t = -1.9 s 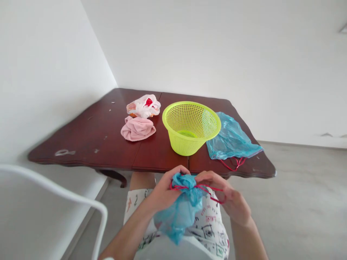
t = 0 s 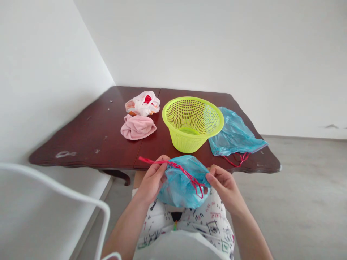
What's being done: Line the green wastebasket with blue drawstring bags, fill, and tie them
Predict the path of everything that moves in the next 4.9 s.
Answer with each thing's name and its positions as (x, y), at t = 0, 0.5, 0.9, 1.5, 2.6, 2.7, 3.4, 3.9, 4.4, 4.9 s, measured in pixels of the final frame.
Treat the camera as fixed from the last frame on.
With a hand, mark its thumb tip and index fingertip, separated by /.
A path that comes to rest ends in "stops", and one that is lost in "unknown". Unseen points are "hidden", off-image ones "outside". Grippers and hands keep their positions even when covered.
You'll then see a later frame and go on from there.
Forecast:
blue drawstring bag: (183, 183) (182, 191) (190, 192) (183, 191) (197, 198) (199, 200) (197, 191) (195, 188) (196, 186) (192, 183)
white and orange plastic bag with handles: hidden hidden hidden hidden (192, 194) (193, 194) hidden hidden (186, 187) (178, 186)
left hand: (169, 161)/(168, 166) (167, 157)/(167, 158) (180, 192)/(171, 195) (166, 163)/(166, 165) (165, 160)/(162, 170) (161, 159)/(158, 170) (156, 170)/(160, 163) (153, 171)/(169, 160) (157, 183)/(172, 155) (168, 166)/(166, 160)
right hand: (206, 174)/(211, 182) (214, 174)/(214, 177) (214, 166)/(215, 167) (206, 170)/(205, 168) (230, 170)/(224, 173) (234, 170)/(228, 177) (237, 168)/(245, 172) (233, 163)/(232, 165) (236, 165)/(236, 165) (219, 169)/(229, 160)

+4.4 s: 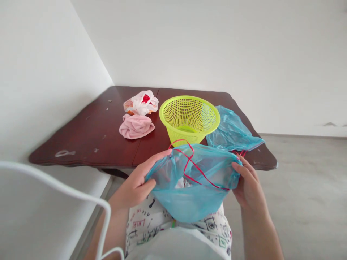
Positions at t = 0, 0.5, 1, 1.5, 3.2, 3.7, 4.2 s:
blue drawstring bag: (192, 182) (188, 179) (176, 193) (172, 193) (202, 195) (204, 196) (178, 196)
white and orange plastic bag with handles: (182, 183) (175, 183) (167, 182) (166, 185) hidden hidden (171, 187)
left hand: (154, 180)/(168, 153) (164, 162)/(163, 157) (158, 166)/(156, 164) (155, 171)/(151, 163) (168, 183)/(172, 184) (179, 170)/(174, 173) (155, 166)/(156, 167)
right hand: (231, 161)/(231, 161) (214, 166)/(224, 156) (179, 177)/(183, 153) (192, 171)/(203, 172) (237, 168)/(237, 178) (227, 176)/(229, 171) (199, 181)/(203, 187)

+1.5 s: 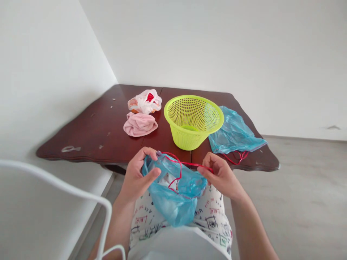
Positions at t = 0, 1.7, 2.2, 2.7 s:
blue drawstring bag: (176, 189) (205, 193) (207, 194) (182, 193)
left hand: (160, 168)/(155, 160) (171, 180)/(174, 182) (182, 168)/(177, 171) (159, 163)/(160, 165)
right hand: (195, 169)/(206, 171) (240, 167)/(240, 177) (230, 175)/(231, 171) (202, 179)/(206, 186)

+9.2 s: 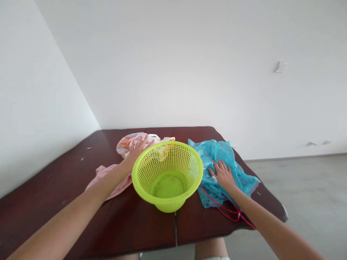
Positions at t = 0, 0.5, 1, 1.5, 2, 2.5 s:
blue drawstring bag: (225, 165) (225, 166) (230, 165) (226, 168) (228, 171) (231, 175)
blue drawstring bag: (210, 194) (210, 194) (210, 194) (210, 194) (211, 201) outside
left hand: (142, 163)/(145, 153) (125, 217)/(130, 204) (132, 221)/(136, 217) (215, 239)/(219, 211) (197, 237)/(204, 235) outside
right hand: (210, 169)/(213, 161) (210, 165)/(210, 163) (244, 152)/(240, 151) (238, 175)/(233, 176) unknown

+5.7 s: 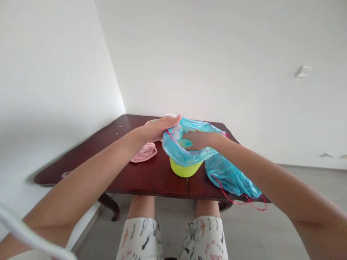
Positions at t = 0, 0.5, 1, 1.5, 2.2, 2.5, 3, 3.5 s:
left hand: (186, 114)/(174, 131) (175, 125)/(173, 119) (189, 139)/(178, 151) (180, 139)/(184, 127) (171, 150)/(170, 149) (171, 159)/(170, 160) (172, 138)/(172, 139) (178, 133)/(174, 131)

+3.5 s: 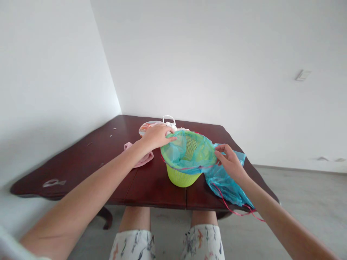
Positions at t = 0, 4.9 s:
white and red crumpled plastic bag: (149, 128) (187, 161)
left hand: (175, 138)/(171, 136) (189, 150)/(182, 158)
right hand: (214, 150)/(216, 151) (183, 157)/(187, 160)

